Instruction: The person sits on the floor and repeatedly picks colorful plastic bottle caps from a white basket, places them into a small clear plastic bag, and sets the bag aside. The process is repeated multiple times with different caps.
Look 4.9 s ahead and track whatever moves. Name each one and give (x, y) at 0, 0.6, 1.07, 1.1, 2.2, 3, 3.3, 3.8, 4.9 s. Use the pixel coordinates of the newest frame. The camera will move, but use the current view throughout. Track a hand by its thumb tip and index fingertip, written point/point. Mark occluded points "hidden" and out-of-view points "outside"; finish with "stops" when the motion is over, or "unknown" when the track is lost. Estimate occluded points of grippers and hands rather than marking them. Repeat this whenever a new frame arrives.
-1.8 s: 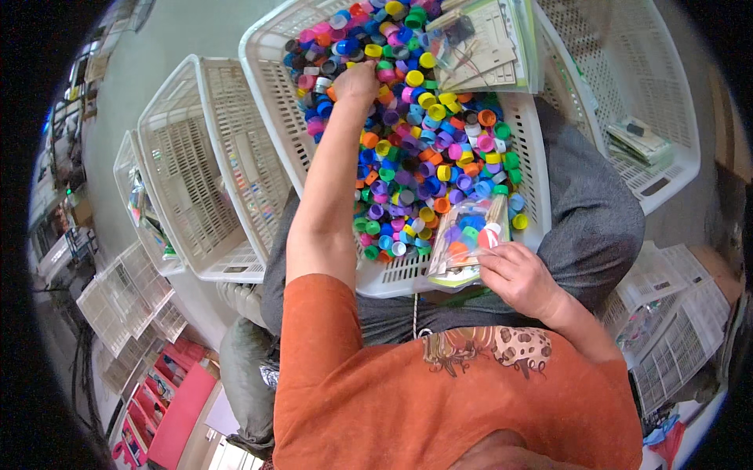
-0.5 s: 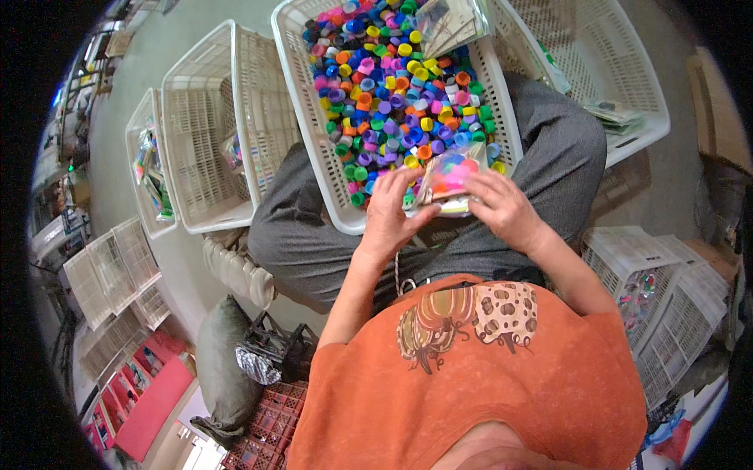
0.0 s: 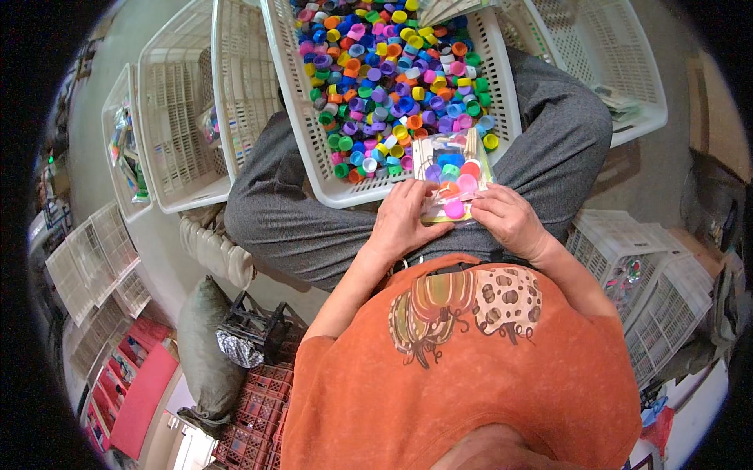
pink bottle cap: (454, 209) (457, 190) (456, 186) (456, 184) (439, 177) (442, 175) (441, 174) (441, 174) (440, 164)
black bottle caps: hidden hidden hidden hidden hidden (397, 92) (402, 111) (366, 67) (364, 108)
left hand: (445, 220)/(434, 190) (449, 204)/(435, 188) (462, 198)/(450, 178) (462, 196)/(450, 177) (383, 124)/(373, 109) (405, 94)/(398, 92) (410, 115)/(404, 115) (372, 65)/(370, 63) (381, 113)/(376, 102)
right hand: (484, 220)/(477, 210) (482, 219)/(474, 207) (480, 219)/(473, 207) (479, 218)/(473, 207) (476, 215)/(469, 204) (478, 214)/(470, 203) (475, 214)/(468, 204) (476, 215)/(467, 205) (472, 204)/(467, 194)

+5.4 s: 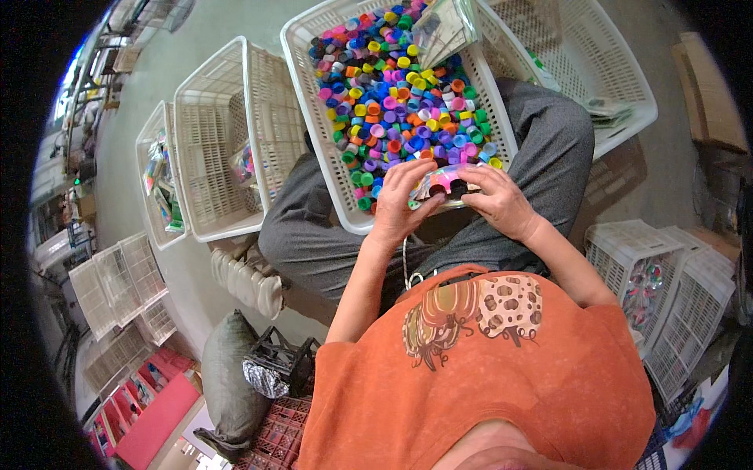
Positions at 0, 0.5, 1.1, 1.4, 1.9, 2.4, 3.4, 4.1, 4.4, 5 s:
clear plastic kit bag with green card and assorted caps: (445, 188) (450, 175) (433, 186) (433, 179) (440, 173) (436, 168) (437, 164) (236, 131) (243, 122) (243, 122)
clear plastic kit bag with wooden pieces: (445, 31) (445, 31) (445, 31) (445, 31) (445, 31) (445, 31) (445, 31) (437, 24) (443, 30) (450, 147)
black bottle caps: (447, 189) (464, 172) hidden hidden hidden hidden hidden hidden hidden hidden
left hand: (441, 199)/(437, 167) (418, 191)/(422, 182) (344, 193)/(370, 194) (356, 185)/(373, 180) (426, 173)/(424, 170) (421, 202)/(413, 200) (411, 200)/(403, 174) (331, 164)/(327, 156) (367, 165)/(367, 158) (432, 161)/(429, 150)
right hand: (473, 202)/(472, 198) (484, 186)/(476, 176) (456, 162)/(452, 154) (452, 158)/(452, 156) (434, 171)/(438, 169) (440, 169)/(446, 167) (429, 197)/(409, 185) (470, 30)/(467, 26) (456, 17)/(465, 14) (435, 148)/(437, 159)

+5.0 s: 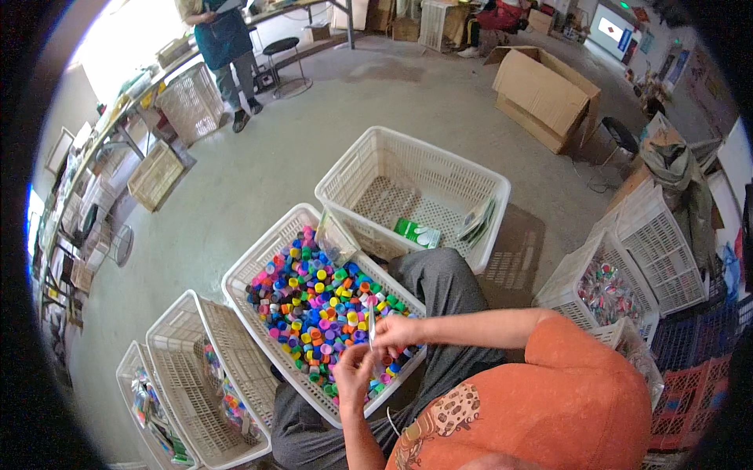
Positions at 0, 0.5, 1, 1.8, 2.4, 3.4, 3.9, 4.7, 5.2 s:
clear plastic kit bag with wooden pieces: (374, 338) (382, 365) (394, 372) (395, 350) (387, 354) (390, 360) (395, 354) (395, 367) (399, 363)
pair of pink bottle caps: hidden hidden hidden hidden (325, 329) (356, 378) (386, 359) (389, 363) (397, 363)
left hand: (369, 355)/(363, 348) (389, 378)/(388, 379) (401, 372)/(398, 374) (335, 358)/(326, 350) (328, 333)/(324, 331) (363, 384)/(361, 382) (387, 370)/(378, 359) (379, 381)/(375, 378) (403, 384)/(394, 380)
right hand: (367, 344)/(372, 351) (385, 371)/(392, 379) (423, 385)/(417, 376) (421, 340)/(411, 335) (409, 347)/(401, 341) (410, 355)/(406, 351) (415, 357)/(409, 353) (428, 372)/(417, 367) (429, 373)/(420, 367)

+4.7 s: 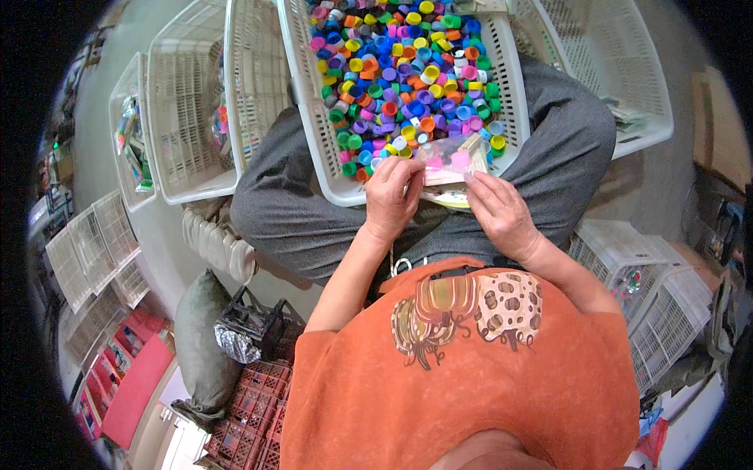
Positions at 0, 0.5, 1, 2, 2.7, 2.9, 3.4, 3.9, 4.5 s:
clear plastic kit bag with wooden pieces: (449, 170) (453, 166) (450, 168) (445, 167) (453, 160) (460, 159) (453, 177) (443, 164) (442, 162)
pair of pink bottle caps: (448, 162) (452, 166) (449, 162) (446, 161) (456, 154) (463, 153) (454, 156) (445, 158) (444, 155)
yellow bottle cap: hidden hidden hidden (417, 101) hidden hidden hidden (439, 160) (437, 155)
purple bottle cap: hidden hidden (418, 112) hidden hidden hidden (451, 170) (449, 165) (448, 161)
green bottle cap: hidden hidden hidden hidden hidden hidden (490, 112) (419, 75) (409, 55)
left hand: (419, 174)/(420, 168) (440, 192)/(433, 180) (426, 116)/(418, 109) (420, 101)/(412, 102) (452, 185)/(463, 158) (452, 165)/(461, 145) (481, 126)/(476, 119) (428, 77)/(420, 73) (422, 59)/(416, 54)
right hand: (480, 208)/(474, 192) (478, 208)/(475, 193) (476, 205)/(470, 188) (475, 206)/(470, 192) (465, 195)/(467, 189) (466, 198)/(467, 189) (466, 210)/(464, 204) (464, 209)/(461, 200) (465, 203)/(461, 193)

